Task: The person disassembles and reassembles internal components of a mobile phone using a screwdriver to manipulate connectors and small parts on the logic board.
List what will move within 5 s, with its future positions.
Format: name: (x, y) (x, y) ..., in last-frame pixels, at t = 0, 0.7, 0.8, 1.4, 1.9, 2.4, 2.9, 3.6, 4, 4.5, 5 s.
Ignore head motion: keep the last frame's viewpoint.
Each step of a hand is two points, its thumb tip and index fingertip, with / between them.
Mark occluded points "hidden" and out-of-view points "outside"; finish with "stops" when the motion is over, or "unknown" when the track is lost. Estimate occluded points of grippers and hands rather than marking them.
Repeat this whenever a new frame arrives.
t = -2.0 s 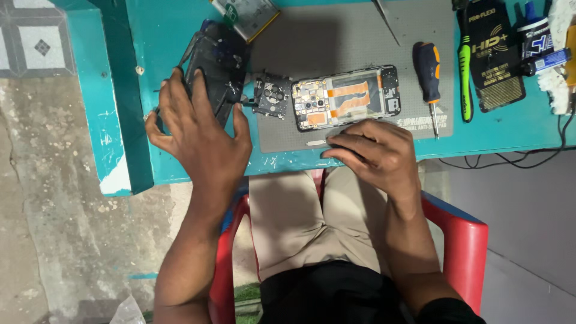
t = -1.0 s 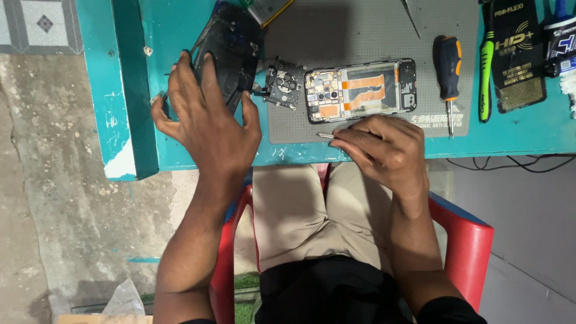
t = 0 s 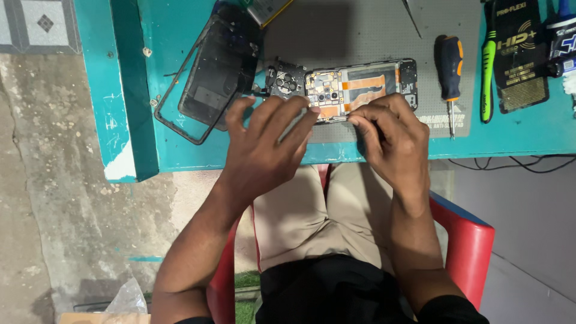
small silver button strip: (340, 120) (337, 119) (338, 119) (339, 120) (341, 120) (340, 125) (366, 131) (357, 122) (344, 136) (340, 137) (336, 126)
left hand: (304, 130)/(312, 111) (321, 148)/(324, 117) (321, 147)/(324, 117) (319, 143)/(324, 121) (310, 141)/(327, 124) (319, 145)/(326, 111) (310, 139)/(323, 125) (307, 135)/(319, 122) (339, 149)/(328, 137) (328, 145)/(329, 139) (323, 135)/(322, 127)
right hand: (353, 116)/(358, 112) (349, 121)/(351, 112) (348, 122)/(351, 112) (351, 121)/(350, 109) (351, 121)/(354, 107) (346, 124)/(351, 115) (370, 130)/(383, 130) (362, 125)/(368, 116) (354, 134)/(359, 124) (350, 137)/(354, 127) (348, 131)/(350, 115)

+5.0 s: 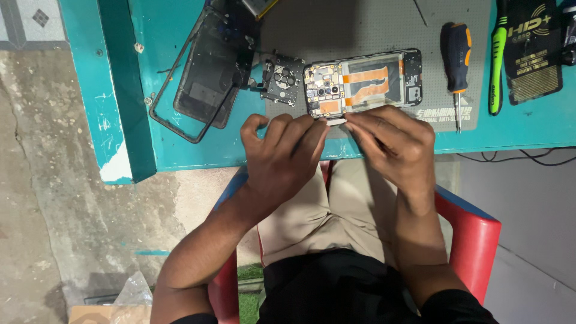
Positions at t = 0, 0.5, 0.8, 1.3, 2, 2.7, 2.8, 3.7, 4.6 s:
left hand: (322, 130)/(321, 123) (319, 130)/(320, 116) (321, 128)/(319, 115) (323, 129)/(319, 114) (326, 134)/(329, 117) (325, 129)/(321, 114) (324, 129)/(321, 115) (326, 126)/(323, 111) (325, 125)/(325, 112)

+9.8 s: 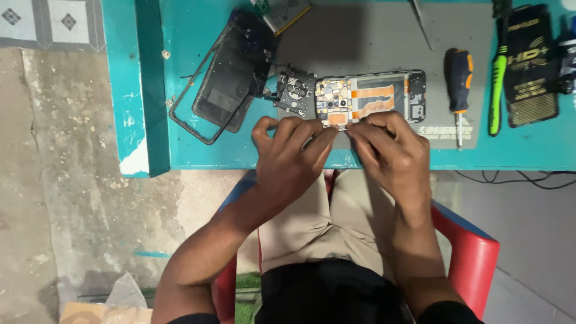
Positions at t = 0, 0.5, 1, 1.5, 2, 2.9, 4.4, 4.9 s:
small silver button strip: (342, 129) (336, 103) (330, 76) (323, 46) (328, 33) stops
black motherboard cover plate: (295, 90) (295, 90) (295, 90) (295, 90) (302, 87) (338, 99) (332, 97) (332, 97)
left hand: (326, 138)/(332, 128) (323, 151)/(321, 144) (275, 123)/(271, 116) (266, 122)/(263, 114) (263, 136)/(260, 130) (266, 139)/(262, 133) (268, 140)/(265, 136) (270, 138)/(267, 133)
right hand: (354, 134)/(354, 124) (358, 138)/(360, 134) (370, 104)/(371, 92) (338, 47)/(332, 38) (292, 116)/(312, 33) (348, 127)/(394, 25) (337, 126)/(349, 33) (338, 121)/(334, 88)

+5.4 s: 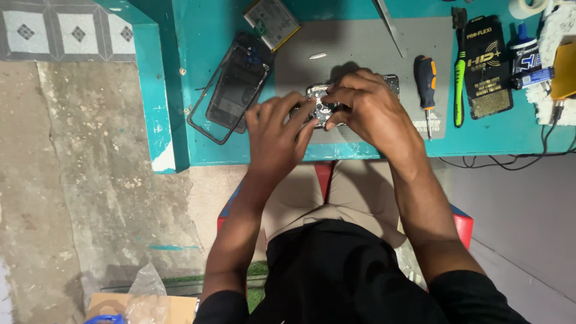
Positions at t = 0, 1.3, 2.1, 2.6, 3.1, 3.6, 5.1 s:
navy and orange screwdriver: (426, 89) (426, 89) (426, 89) (426, 89) (426, 89) (426, 89) (368, 67)
left hand: (315, 124)/(313, 101) (319, 125)/(320, 101) (316, 121)/(316, 100) (313, 120)/(310, 100) (298, 110)/(295, 97) (304, 119)/(316, 109) (302, 123)/(322, 108)
right hand: (326, 125)/(325, 97) (335, 107)/(328, 88) (335, 105)/(334, 83) (336, 96)/(334, 76) (341, 99)/(336, 78) (337, 110)/(337, 100) (359, 75)/(397, 41)

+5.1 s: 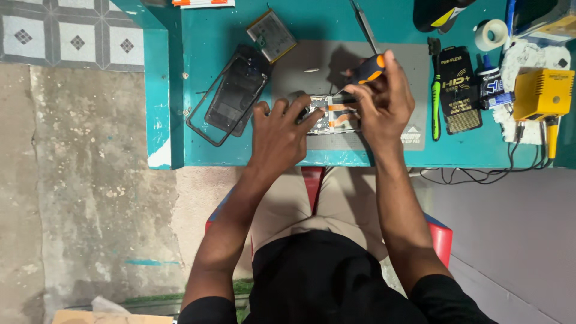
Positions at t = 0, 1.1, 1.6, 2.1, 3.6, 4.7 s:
navy and orange screwdriver: (363, 75) (354, 84) (347, 81) (340, 86) (408, 121) (403, 120)
left hand: (301, 126)/(321, 111) (300, 124)/(319, 109) (300, 124)/(319, 106) (296, 122)/(318, 104) (320, 135)/(325, 95) (302, 134)/(329, 99)
right hand: (354, 83)/(388, 51) (345, 90)/(372, 62) (336, 93)/(367, 59) (337, 93)/(360, 64) (399, 126)/(449, 116) (392, 127)/(443, 114)

